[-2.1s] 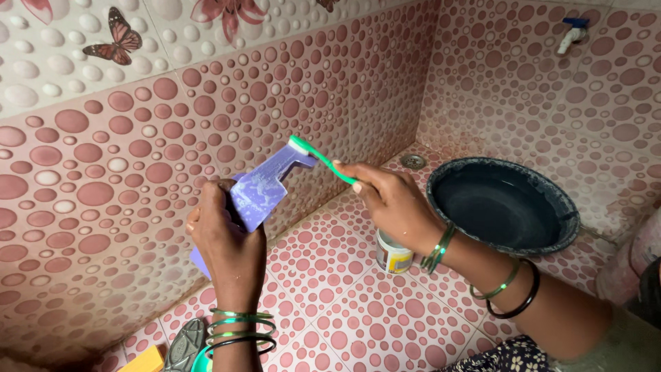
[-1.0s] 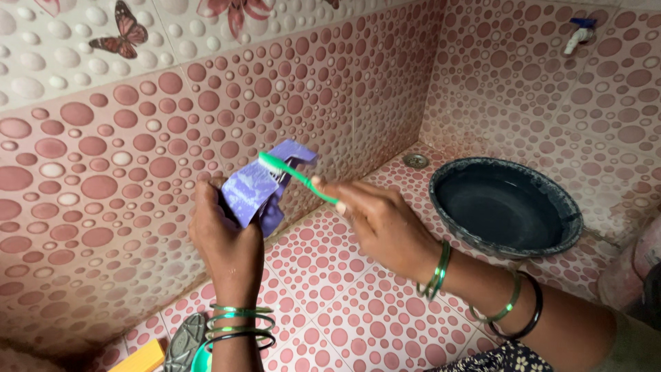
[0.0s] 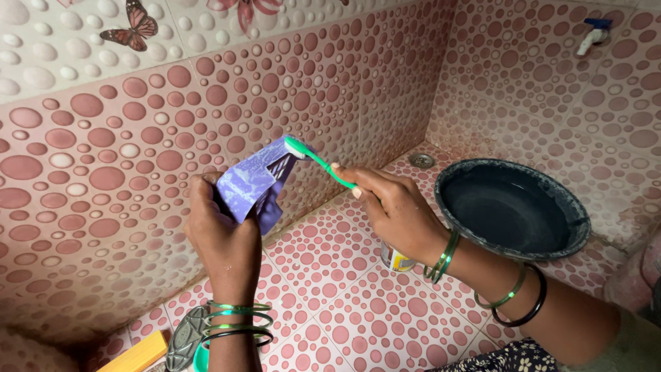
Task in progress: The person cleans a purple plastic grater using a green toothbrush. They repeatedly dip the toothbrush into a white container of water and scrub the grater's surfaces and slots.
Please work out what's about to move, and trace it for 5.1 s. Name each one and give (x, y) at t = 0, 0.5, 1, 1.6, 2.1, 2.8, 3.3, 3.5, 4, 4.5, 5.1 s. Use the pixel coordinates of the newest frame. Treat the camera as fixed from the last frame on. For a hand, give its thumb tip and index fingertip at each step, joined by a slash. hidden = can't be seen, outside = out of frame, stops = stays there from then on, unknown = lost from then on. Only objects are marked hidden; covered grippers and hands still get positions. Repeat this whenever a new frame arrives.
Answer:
purple slotted plastic soap tray: (258, 186) (260, 184) (307, 201) (313, 196) (268, 186) (271, 178) (278, 177) (265, 175) (262, 178) (272, 180) (274, 179)
green toothbrush: (326, 166) (340, 157) (345, 140) (325, 159) (314, 187) (305, 188) (323, 173) (318, 185) (317, 182) (314, 176) (335, 160)
left hand: (241, 205)/(221, 200) (242, 189)/(213, 176) (273, 201)/(256, 164) (295, 213)/(283, 193) (254, 203)/(245, 184) (261, 196)/(249, 185) (261, 203)/(250, 193) (252, 198)/(242, 195) (249, 203)/(238, 188) (256, 204)/(245, 195) (256, 200)/(250, 195)
right hand: (358, 191)/(336, 163) (367, 185)/(352, 166) (353, 173)/(346, 161) (346, 187)/(332, 162) (349, 204)/(330, 181) (342, 199)/(318, 178) (348, 193)/(329, 169) (337, 197)/(323, 174) (342, 201)/(324, 178) (342, 195)/(326, 177) (348, 177)/(341, 158)

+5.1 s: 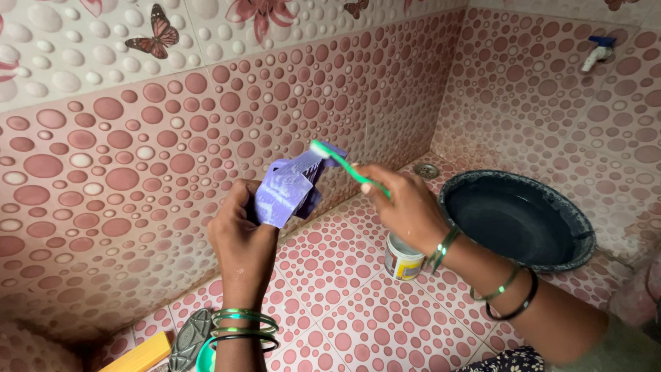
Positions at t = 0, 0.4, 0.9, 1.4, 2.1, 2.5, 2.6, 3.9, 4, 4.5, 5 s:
purple slotted plastic soap tray: (290, 187) (292, 189) (290, 188) (292, 190) (289, 191) (290, 191) (288, 191) (308, 171) (303, 171) (287, 199) (267, 178)
green toothbrush: (351, 169) (353, 169) (355, 172) (356, 171) (324, 195) (359, 172) (335, 186) (338, 176) (340, 176) (351, 172) (352, 158)
left hand: (272, 207)/(266, 201) (268, 213)/(266, 202) (269, 210)/(265, 204) (275, 207)/(267, 201) (271, 210)/(265, 203) (269, 207)/(263, 205) (269, 206)/(262, 204) (311, 211)/(298, 189) (290, 199)/(283, 179) (280, 197)/(265, 195) (283, 202)/(282, 177)
right hand: (363, 187)/(357, 168) (364, 181)/(355, 162) (364, 186)/(355, 164) (362, 181)/(356, 166) (347, 217)/(334, 199) (365, 188)/(358, 173) (353, 208)/(342, 195) (336, 221)/(328, 198) (341, 220)/(334, 199) (356, 209)/(343, 198) (371, 182)/(360, 148)

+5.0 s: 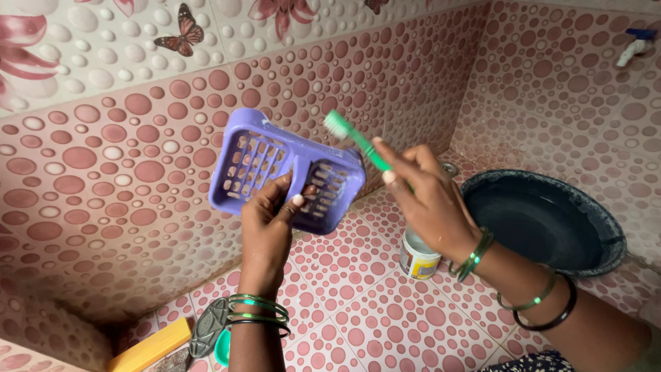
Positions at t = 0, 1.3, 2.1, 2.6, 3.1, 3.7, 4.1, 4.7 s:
purple slotted plastic soap tray: (287, 173) (287, 181) (284, 184) (293, 182) (298, 182) stops
green toothbrush: (372, 154) (357, 173) (360, 175) (332, 194) (351, 174) (330, 191) (337, 176) (340, 168)
left hand: (302, 197)/(301, 173) (289, 188)/(290, 170) (286, 189)/(284, 171) (297, 190)/(297, 169) (308, 189)/(309, 169) (308, 189)/(312, 176) (304, 201)/(299, 159) (245, 167)/(301, 158)
right hand: (391, 179)/(380, 145) (401, 194)/(368, 179) (396, 192)/(362, 172) (374, 209)/(343, 198) (383, 195)/(358, 178) (375, 206)/(339, 192) (380, 197)/(346, 182) (374, 194)/(348, 171)

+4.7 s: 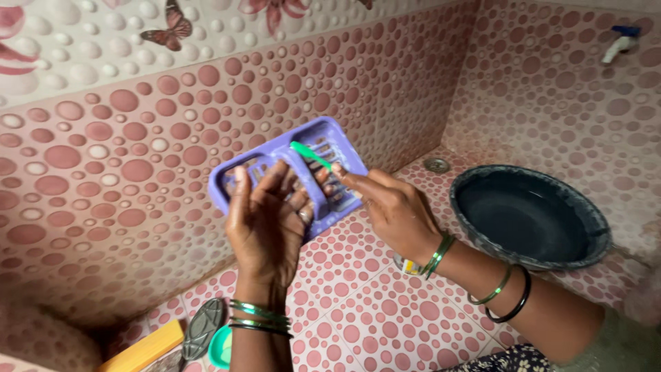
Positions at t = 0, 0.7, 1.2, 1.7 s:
purple slotted plastic soap tray: (290, 181) (274, 184) (265, 191) (284, 191)
green toothbrush: (332, 167) (327, 210) (335, 212) (348, 206)
left hand: (235, 168)/(293, 158) (206, 174)/(268, 157) (171, 183)/(252, 164) (200, 164)/(263, 183)
right hand: (366, 193)/(340, 171) (374, 213)/(337, 213) (389, 214)/(344, 212) (392, 200)/(355, 211)

